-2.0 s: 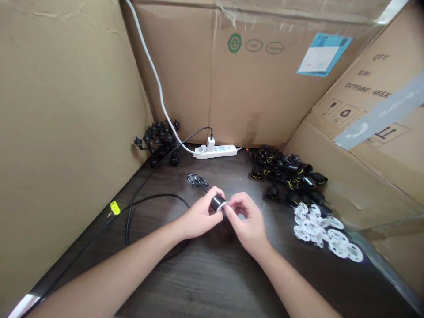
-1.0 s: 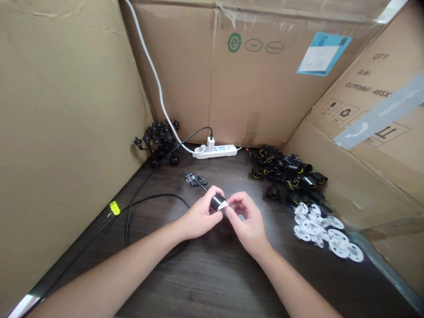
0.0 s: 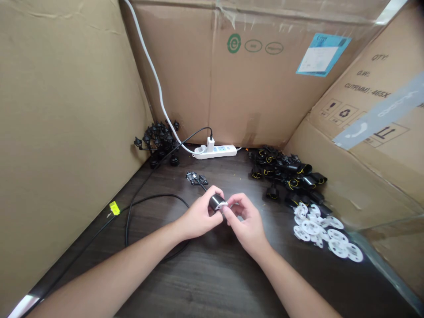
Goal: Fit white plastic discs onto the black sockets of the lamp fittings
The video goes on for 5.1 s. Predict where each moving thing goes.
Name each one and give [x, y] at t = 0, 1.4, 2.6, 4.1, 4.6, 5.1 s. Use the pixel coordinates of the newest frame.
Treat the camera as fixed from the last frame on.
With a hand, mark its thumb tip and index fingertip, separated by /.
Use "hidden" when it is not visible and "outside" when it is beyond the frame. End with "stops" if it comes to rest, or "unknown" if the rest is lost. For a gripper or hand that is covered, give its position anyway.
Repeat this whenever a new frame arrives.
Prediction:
black miniature lamp fitting: [213, 200] [214, 200] [214, 199] [225, 194] stops
white plastic disc: [221, 205] [221, 205] [222, 204] [230, 203] stops
right hand: [223, 207]/[228, 209] [223, 204]/[227, 215] [224, 204]/[228, 219] [227, 201]/[227, 190] [225, 204]/[225, 192] [224, 204]/[224, 192]

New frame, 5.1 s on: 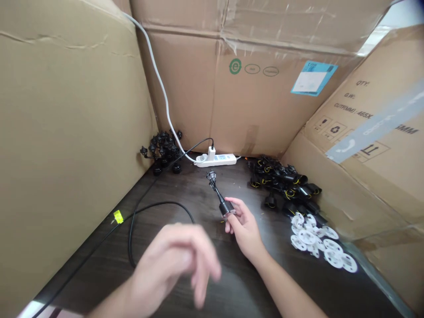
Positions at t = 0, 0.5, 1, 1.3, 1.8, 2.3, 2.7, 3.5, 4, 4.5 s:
black miniature lamp fitting: [224, 205] [219, 209] [215, 212] stops
white plastic disc: [229, 214] [224, 212] [217, 217] stops
right hand: [225, 213]/[224, 201] [220, 210]/[218, 204] [223, 215]/[223, 219] [223, 216]/[224, 222] stops

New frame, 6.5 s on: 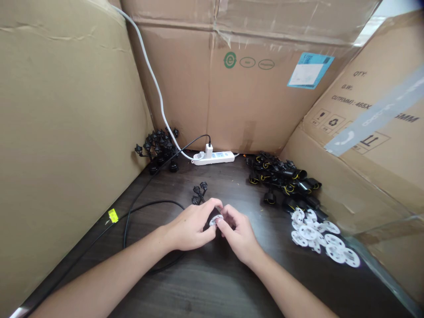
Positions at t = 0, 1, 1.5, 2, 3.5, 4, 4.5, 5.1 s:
black miniature lamp fitting: [213, 214] [224, 208] [229, 206] [228, 206] [229, 207] [230, 207] [231, 206] [232, 216]
white plastic disc: [215, 220] [217, 219] [223, 211] [221, 213] [224, 215] [223, 215] [222, 208] [220, 211]
left hand: [214, 225]/[222, 214] [212, 215]/[221, 209] [215, 214]/[220, 215] [219, 220]/[220, 218] [215, 213]/[222, 214] [215, 215]/[223, 215] [217, 216]/[221, 214] [224, 214]/[225, 218]
right hand: [215, 218]/[221, 224] [223, 212]/[225, 212] [228, 206]/[223, 202] [225, 211]/[222, 202] [227, 211]/[221, 212] [227, 211]/[219, 209] [223, 213]/[224, 198] [220, 217]/[225, 208]

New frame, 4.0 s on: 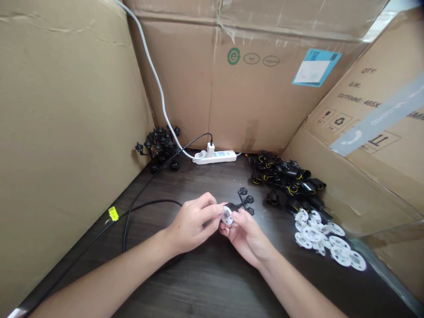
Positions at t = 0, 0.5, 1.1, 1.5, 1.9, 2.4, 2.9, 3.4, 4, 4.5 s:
black miniature lamp fitting: [233, 208] [234, 206] [235, 217] [235, 220] [225, 213] [224, 177] [224, 172] [226, 172] stops
white plastic disc: [226, 216] [225, 208] [223, 212] [222, 214] [215, 203] [217, 177] [218, 172] [219, 172] stops
left hand: [217, 215]/[226, 215] [219, 216]/[224, 215] [227, 215]/[227, 218] [226, 209]/[220, 222] [218, 193]/[211, 210] [221, 169]/[215, 179] [221, 168]/[219, 174] [222, 171]/[221, 174] [224, 173]/[222, 174] [225, 176]/[222, 174]
right hand: [230, 212]/[222, 210] [226, 214]/[227, 198] [222, 217]/[228, 209] [226, 209]/[226, 218] [215, 210]/[220, 205] [220, 167]/[220, 177] [220, 165]/[219, 171] [222, 165]/[221, 171] [224, 164]/[222, 170] [224, 162]/[223, 170]

